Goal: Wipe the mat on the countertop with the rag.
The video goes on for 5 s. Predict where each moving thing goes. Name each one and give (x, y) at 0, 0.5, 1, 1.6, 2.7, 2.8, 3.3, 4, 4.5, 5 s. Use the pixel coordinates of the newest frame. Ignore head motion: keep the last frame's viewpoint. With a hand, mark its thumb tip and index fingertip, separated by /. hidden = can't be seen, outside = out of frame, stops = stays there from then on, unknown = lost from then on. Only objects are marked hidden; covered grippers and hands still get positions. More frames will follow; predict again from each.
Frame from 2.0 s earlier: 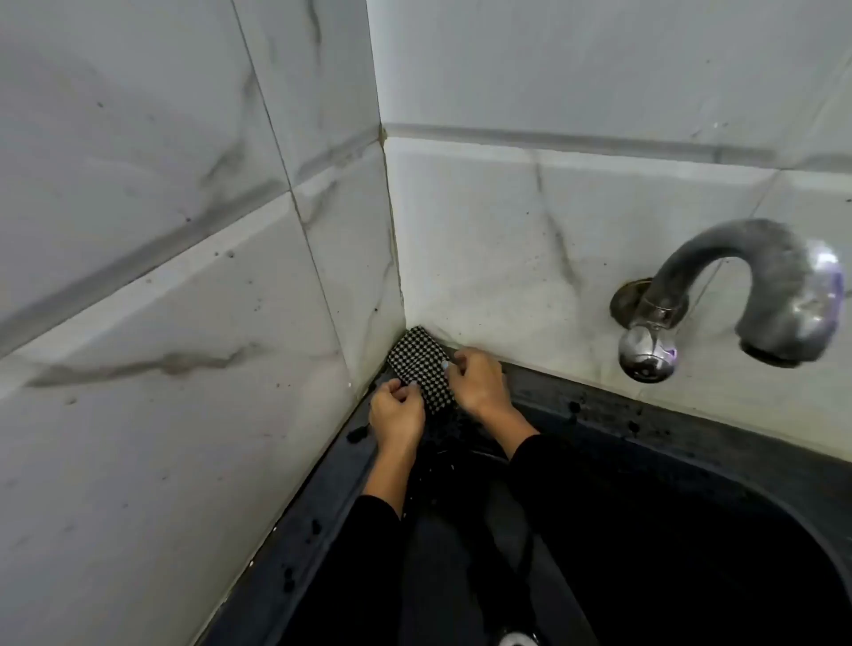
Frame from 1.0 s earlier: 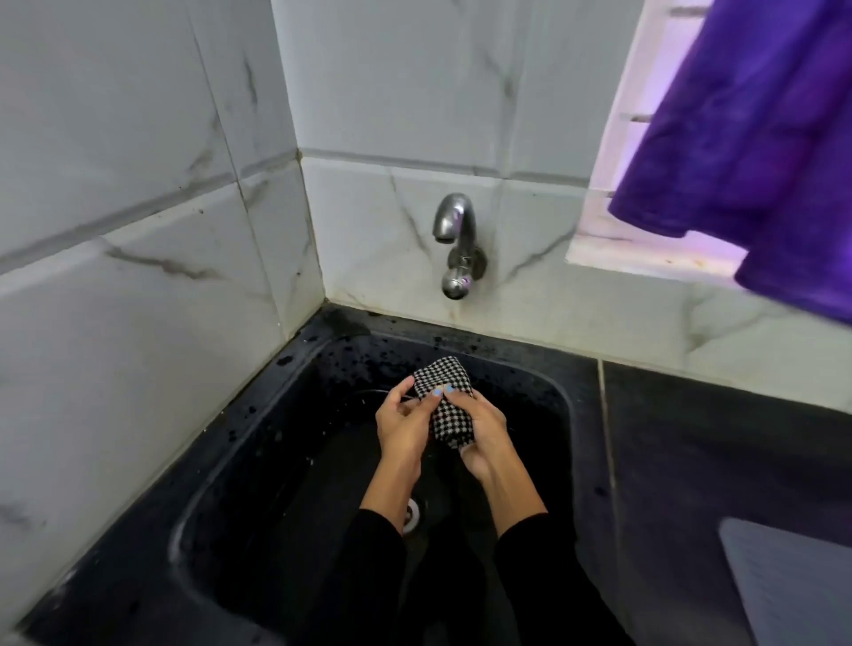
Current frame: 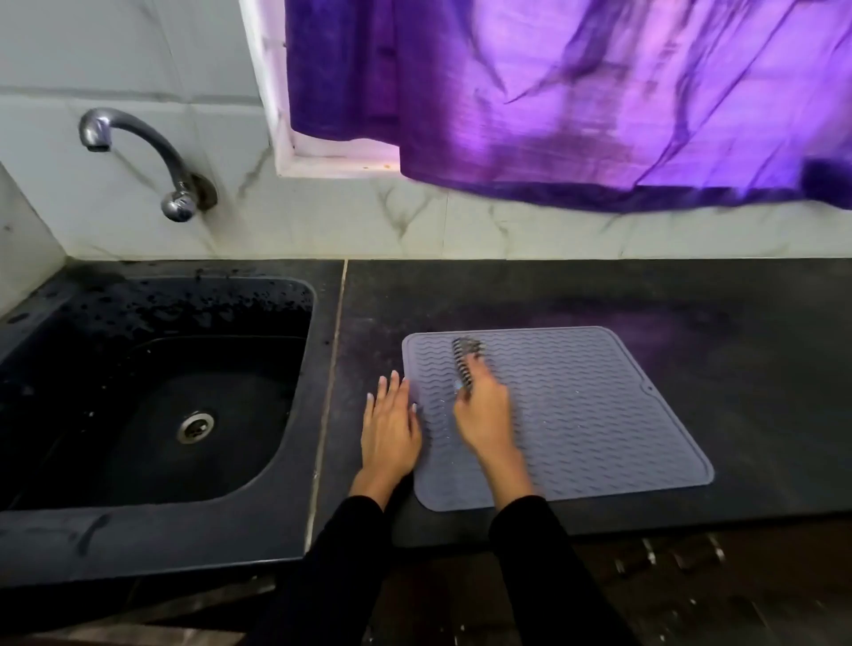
black and white checkered rag: (466, 362) (440, 385) (448, 370) (498, 354) (490, 347) (489, 348) (510, 346) (500, 345) (519, 343) (569, 329)
left hand: (410, 398)/(401, 373) (414, 396)/(408, 367) (414, 394)/(404, 365) (417, 380)/(407, 363) (414, 359)/(402, 335) (414, 359)/(400, 336) (416, 357)/(402, 335) (414, 358)/(403, 335) (411, 356)/(408, 336) (414, 355)/(395, 337)
right hand: (462, 384)/(470, 353) (436, 405)/(437, 377) (428, 399)/(440, 387) (505, 349)/(498, 346) (468, 367)/(483, 344) (459, 373)/(482, 345) (518, 334)/(509, 331) (505, 345)/(500, 339) (486, 363)/(513, 336) (576, 322)/(571, 321)

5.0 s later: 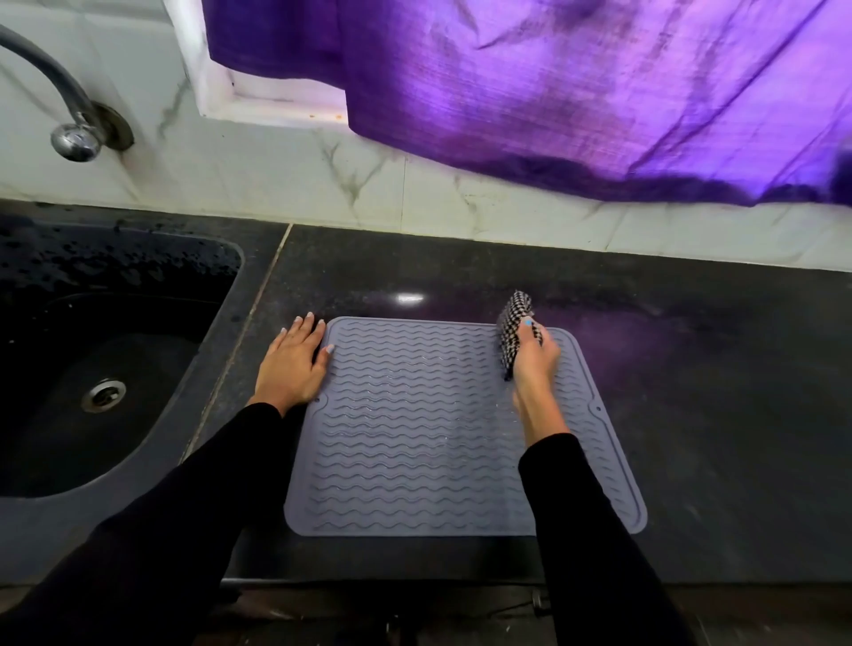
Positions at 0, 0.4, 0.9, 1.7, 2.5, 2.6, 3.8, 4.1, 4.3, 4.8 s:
black and white checkered rag: (514, 332) (491, 341) (549, 329) (571, 340) (561, 382) (581, 372) (462, 387) (466, 389) (484, 373) (442, 397)
left hand: (329, 345)/(318, 320) (332, 347)/(318, 320) (330, 344)/(320, 319) (330, 342)/(320, 322) (327, 363)/(317, 334) (326, 364)/(317, 335) (323, 366)/(318, 338) (322, 362)/(316, 338) (319, 367)/(315, 343) (316, 383)/(313, 352)
right hand: (520, 325)/(518, 322) (459, 357)/(490, 331) (547, 314)/(543, 318) (573, 328)/(558, 329) (569, 364)/(545, 358) (591, 359)/(573, 359) (420, 410)/(464, 376) (461, 382)/(455, 385) (481, 365)/(482, 367) (395, 424)/(437, 385)

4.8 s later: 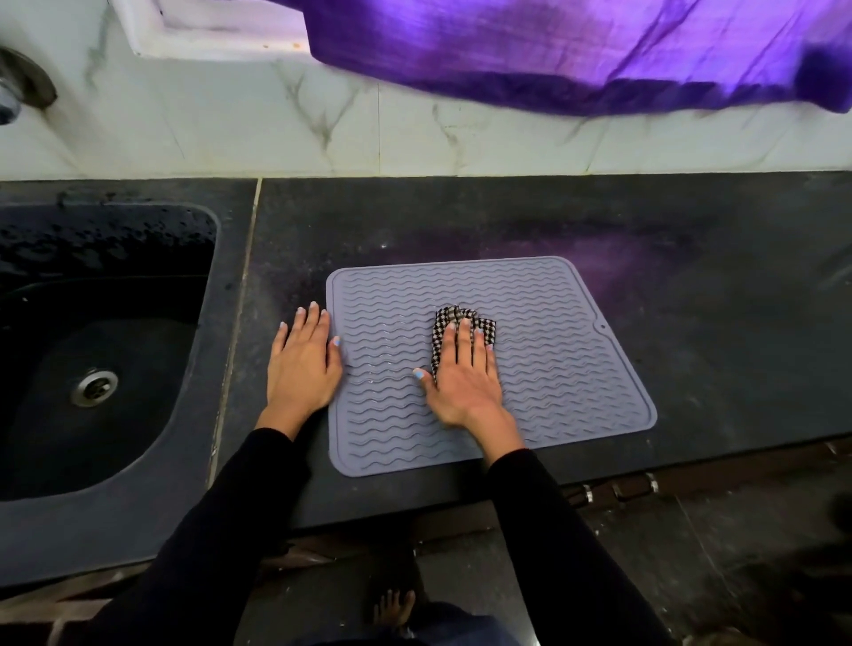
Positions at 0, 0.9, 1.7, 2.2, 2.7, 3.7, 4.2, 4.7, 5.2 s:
black and white checkered rag: (462, 334) (451, 340) (422, 348) (418, 325) (392, 353) (394, 361) (364, 376) (415, 359) (447, 346)
left hand: (334, 338)/(322, 309) (333, 346)/(323, 318) (334, 352)/(322, 325) (331, 360)/(314, 330) (330, 361)/(317, 332) (325, 358)/(316, 329) (319, 364)/(317, 330) (336, 367)/(318, 332) (339, 362)/(317, 328)
right hand: (420, 366)/(454, 324) (419, 359)/(435, 327) (383, 385)/(406, 335) (398, 337)/(406, 317) (360, 384)/(370, 342) (379, 378)/(377, 349) (332, 425)/(344, 365) (439, 330)/(399, 344) (416, 379)/(437, 336)

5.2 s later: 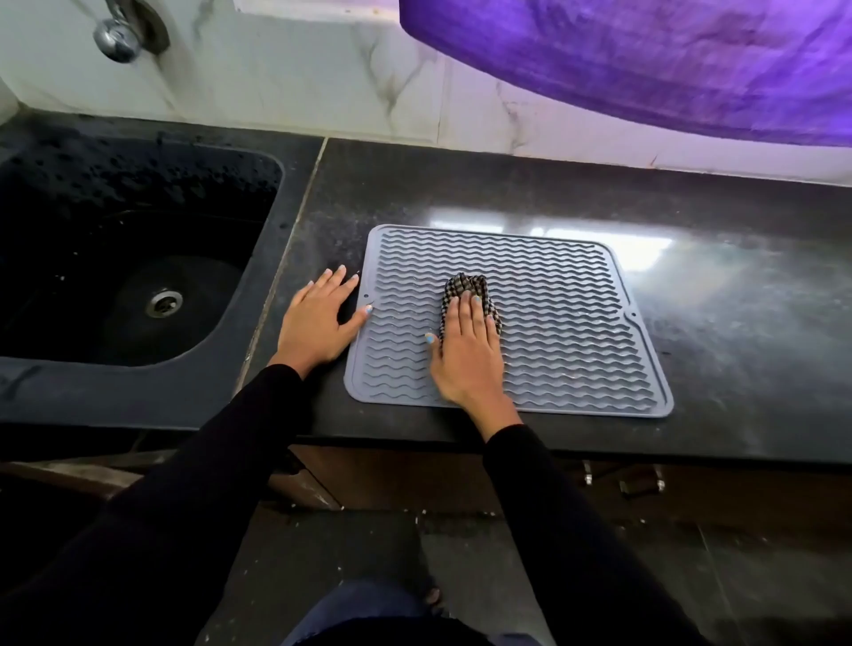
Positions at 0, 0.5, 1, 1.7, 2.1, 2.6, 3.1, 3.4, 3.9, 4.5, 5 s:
black and white checkered rag: (469, 304) (539, 292) (500, 316) (537, 306) (538, 307) (577, 299) (580, 301) (640, 285) (617, 298) (611, 316) (669, 318)
left hand: (366, 304)/(353, 271) (366, 305)/(353, 272) (368, 306)/(352, 275) (368, 307)/(352, 276) (369, 306)/(355, 278) (368, 278)/(355, 252) (375, 280)/(357, 256) (376, 281)/(357, 257) (375, 280)/(358, 257) (368, 281)/(357, 261) (368, 282)/(359, 263)
right hand: (433, 329)/(460, 294) (581, 278)/(535, 273) (458, 335)/(498, 303) (501, 310)/(534, 288) (522, 299)/(524, 292) (541, 300)/(572, 283) (596, 281)/(562, 290) (612, 279)/(630, 270) (594, 297)/(600, 288) (566, 327)/(604, 302) (699, 301)/(659, 291)

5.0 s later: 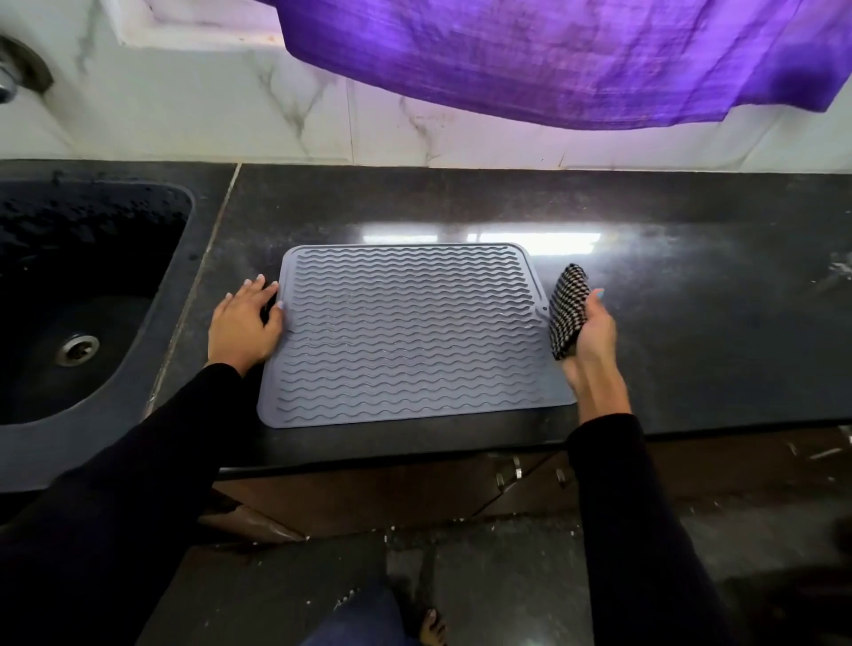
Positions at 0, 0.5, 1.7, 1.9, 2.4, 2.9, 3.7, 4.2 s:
black and white checkered rag: (568, 310) (531, 323) (503, 307) (489, 285) (438, 295) (418, 262) (401, 262) (349, 274)
left hand: (280, 306)/(273, 287) (280, 305)/(272, 285) (281, 306)/(272, 286) (280, 305)/(273, 286) (280, 301)/(273, 285) (277, 291)/(267, 270) (280, 286)/(271, 266) (275, 285)/(274, 264)
right hand: (590, 291)/(558, 286) (490, 338)/(516, 309) (516, 282)/(486, 284) (489, 270)/(481, 271) (397, 317)/(424, 282) (405, 254)/(416, 250) (404, 239)/(387, 246) (318, 298)/(332, 265)

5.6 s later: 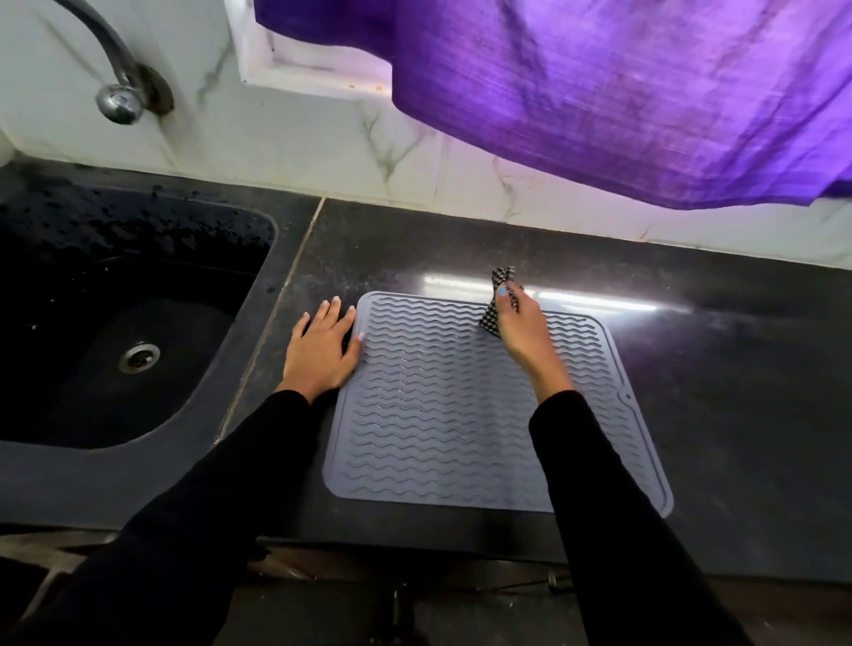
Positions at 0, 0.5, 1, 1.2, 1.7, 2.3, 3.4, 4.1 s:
black and white checkered rag: (499, 300) (474, 316) (501, 326) (499, 329) (573, 316) (519, 336) (605, 373) (598, 390)
right hand: (499, 287)/(504, 281) (466, 327)/(467, 310) (476, 337)/(497, 318) (466, 346)/(504, 319) (571, 304)/(561, 303) (494, 344)/(510, 324) (626, 356)/(586, 352) (549, 402)/(598, 378)

